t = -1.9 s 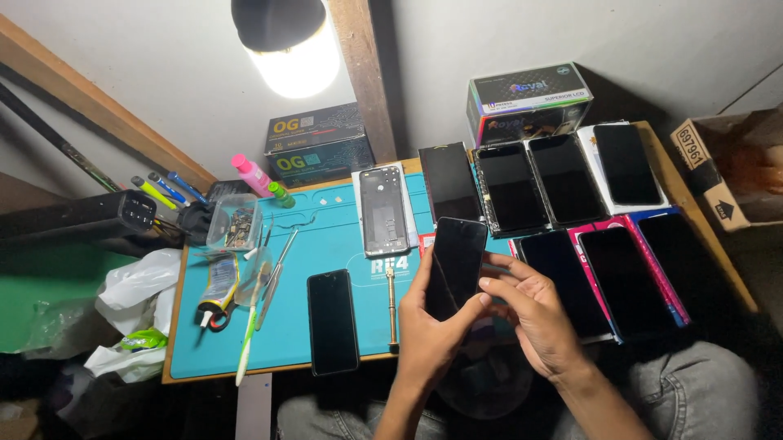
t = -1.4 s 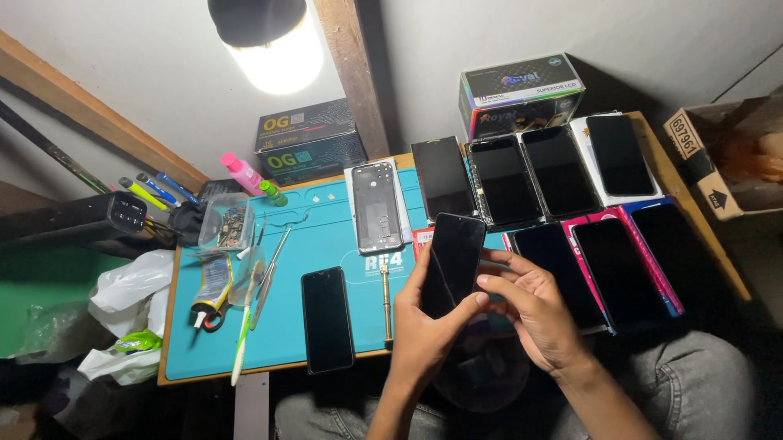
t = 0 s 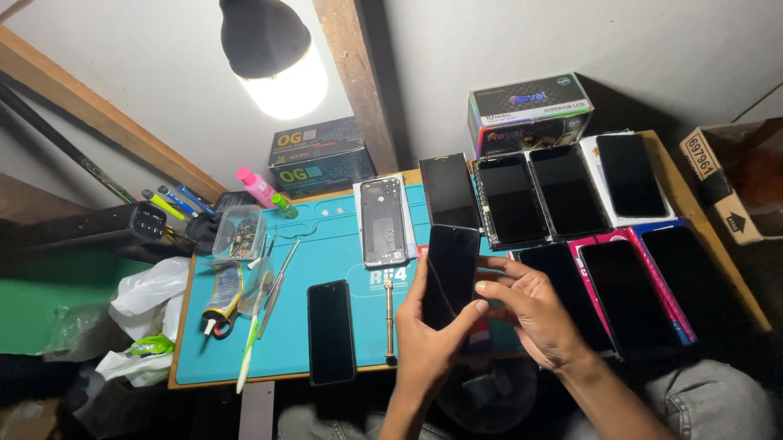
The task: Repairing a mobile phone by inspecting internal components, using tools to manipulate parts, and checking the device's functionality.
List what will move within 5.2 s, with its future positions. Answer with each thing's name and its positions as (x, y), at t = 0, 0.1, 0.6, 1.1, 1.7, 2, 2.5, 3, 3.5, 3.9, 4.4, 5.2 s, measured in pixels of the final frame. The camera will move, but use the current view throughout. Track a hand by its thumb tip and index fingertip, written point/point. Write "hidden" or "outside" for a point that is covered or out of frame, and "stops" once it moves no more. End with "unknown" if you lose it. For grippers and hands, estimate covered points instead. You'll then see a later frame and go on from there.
realme phone with exposed battery: (450, 275) (452, 279) (450, 282) (457, 292) (462, 283) (481, 282) (467, 268) (482, 279) (487, 279) stops
gold precision screwdriver: (389, 318) (389, 318) (389, 318) (389, 318) (389, 318) (389, 318) (390, 300) (421, 316) (433, 318) (434, 313) (428, 315) (429, 327)
left hand: (482, 300)/(429, 244) (485, 302)/(434, 247) (473, 297)/(433, 252) (445, 308)/(432, 278) (456, 309)/(447, 275) (496, 324)/(483, 325) (390, 310)/(383, 290) (427, 311)/(427, 293) (440, 318)/(443, 296) (439, 315)/(442, 295) (436, 319)/(438, 298) (437, 328)/(445, 311)
right hand: (477, 286)/(471, 261) (479, 291)/(471, 265) (485, 291)/(467, 259) (483, 288)/(469, 257) (485, 285)/(473, 250) (508, 276)/(453, 271) (453, 271)/(431, 265) (452, 300)/(447, 280) (452, 298)/(454, 263) (453, 296)/(454, 261) (459, 296)/(459, 260) (463, 294)/(460, 258)

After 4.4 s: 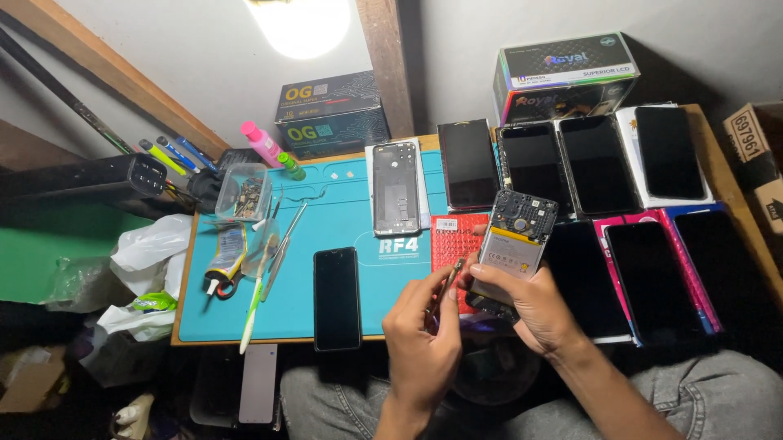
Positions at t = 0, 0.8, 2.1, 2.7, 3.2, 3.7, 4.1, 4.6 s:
realme phone with exposed battery: (511, 251) (511, 253) (511, 254) (512, 259) (497, 265) stops
gold precision screwdriver: (444, 288) (443, 300) (446, 304) (452, 306) (451, 285) (456, 277) (464, 274) (462, 266)
left hand: (450, 292)/(454, 271) (451, 302)/(460, 285) (454, 304)/(459, 291) (456, 307)/(461, 295) (454, 289)/(462, 270) (461, 285)/(470, 265) (469, 282)/(473, 264) (469, 273)/(473, 257)
right hand: (475, 270)/(476, 232) (479, 268)/(477, 230) (477, 270)/(478, 231) (479, 271)/(478, 234) (484, 267)/(456, 257) (488, 269)/(472, 258) stops

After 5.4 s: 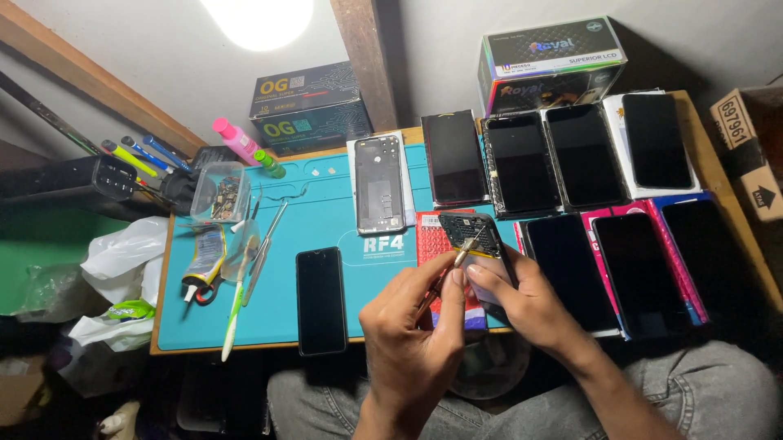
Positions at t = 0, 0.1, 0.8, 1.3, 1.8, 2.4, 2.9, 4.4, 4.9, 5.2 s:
realme phone with exposed battery: (480, 259) (480, 260) (478, 254) (476, 250) (510, 243) (514, 244) (513, 244) (506, 250) (497, 256) (494, 251)
left hand: (456, 274)/(458, 255) (456, 274)/(459, 255) (449, 266)/(455, 261) (464, 269)/(443, 233) (457, 267)/(461, 264) (467, 276)/(465, 266) (467, 275)/(468, 270) (452, 275)/(456, 256) (457, 268)/(460, 252) (457, 271)/(441, 236)
right hand: (471, 269)/(459, 253) (471, 269)/(459, 250) (470, 269)/(464, 269) (470, 268)/(453, 241) (491, 250)/(478, 226) (477, 257)/(475, 222) (476, 260)/(476, 221) (493, 253)/(477, 242) (483, 262)/(468, 250) (482, 265)/(470, 249)

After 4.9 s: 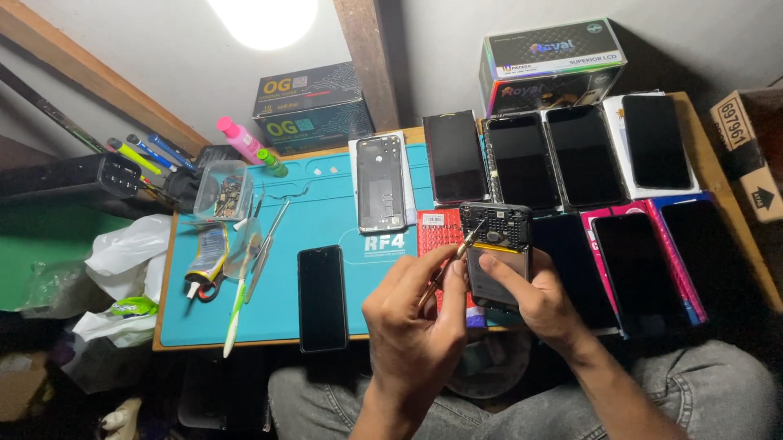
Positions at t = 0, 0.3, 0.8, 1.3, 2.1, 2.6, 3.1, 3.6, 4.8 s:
realme phone with exposed battery: (497, 254) (494, 249) (492, 249) (490, 252) (516, 246) (520, 246) (523, 245) (525, 244) (504, 243)
gold precision screwdriver: (448, 266) (446, 268) (444, 270) (442, 267) (458, 275) (455, 278) (450, 292) (454, 289) (434, 257)
left hand: (457, 265)/(460, 249) (457, 268)/(441, 233) (462, 267)/(438, 226) (460, 262)/(454, 257) (469, 274)/(471, 264) (462, 277)/(462, 264) (458, 289)/(462, 281) (460, 288)/(464, 282) (439, 255)/(445, 240)
right hand: (483, 260)/(469, 249) (482, 263)/(470, 248) (481, 264)/(470, 252) (478, 265)/(466, 262) (480, 262)/(477, 221) (477, 262)/(481, 222) (486, 252)/(487, 216) (485, 254)/(488, 217) (481, 243)/(464, 246)

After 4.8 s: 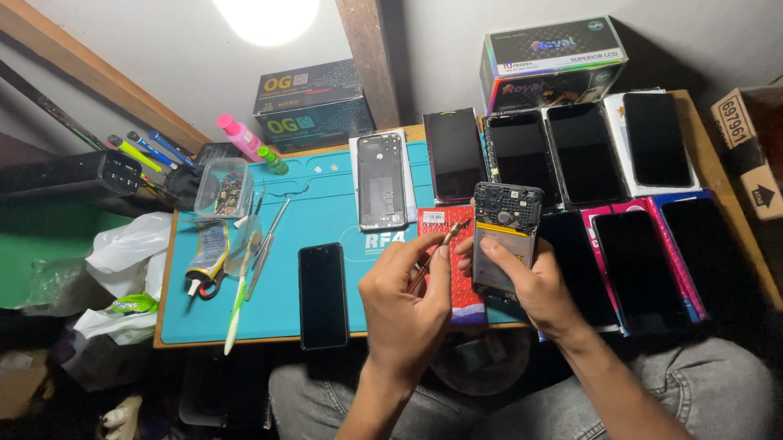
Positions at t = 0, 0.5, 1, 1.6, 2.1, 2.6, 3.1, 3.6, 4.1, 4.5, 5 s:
realme phone with exposed battery: (505, 241) (499, 239) (475, 211) (486, 232) (495, 239) (515, 237) (520, 238) (516, 238) (515, 239) (517, 240) (525, 237)
gold precision screwdriver: (436, 254) (437, 245) (413, 218) (421, 244) (433, 246) (450, 264) (462, 265) (459, 266) (460, 263) (463, 263) (456, 266)
left hand: (441, 252)/(447, 237) (442, 238)/(448, 228) (418, 215)/(422, 209) (432, 246)/(434, 227) (436, 243)/(446, 237) (444, 257)/(465, 264) (459, 261)/(476, 267) (458, 265)/(472, 269) (460, 266)/(474, 267) (461, 264)/(475, 268) (455, 270)/(468, 273)
right hand: (482, 241)/(465, 244) (470, 244)/(459, 244) (454, 221)/(447, 232) (469, 243)/(457, 253) (477, 250)/(463, 257) (478, 255)/(477, 219) (477, 256)/(480, 217) (476, 255)/(475, 222) (475, 255)/(475, 218) (475, 259)/(477, 219) (478, 254)/(485, 212)

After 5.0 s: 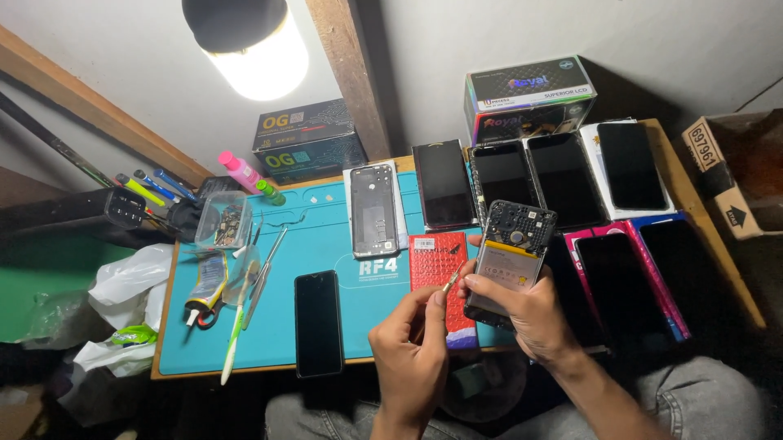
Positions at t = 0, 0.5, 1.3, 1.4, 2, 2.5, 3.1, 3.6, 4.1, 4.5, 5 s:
realme phone with exposed battery: (509, 263) (508, 261) (506, 263) (504, 263) (471, 304) (481, 281) (477, 275) (476, 272) (477, 268) (475, 269) (500, 267)
gold precision screwdriver: (443, 292) (445, 302) (443, 304) (443, 303) (401, 299) (440, 301) (453, 302) (446, 306) (457, 296) (447, 305) (446, 297)
left hand: (442, 297)/(455, 299) (442, 307)/(455, 306) (442, 306)/(453, 307) (440, 307)/(451, 308) (395, 306)/(408, 295) (445, 303)/(454, 290) (457, 303)/(461, 289) (464, 307)/(465, 284) (460, 295)/(464, 298) (464, 299)/(459, 284) (459, 294)/(455, 286)
right hand: (466, 280)/(471, 239) (470, 282)/(468, 239) (467, 281)/(465, 242) (466, 283)/(464, 243) (473, 290)/(473, 250) (466, 299)/(468, 266) (468, 295)/(459, 239) (462, 288)/(457, 234) (472, 291)/(461, 231) (467, 287)/(458, 229) (476, 280)/(466, 246)

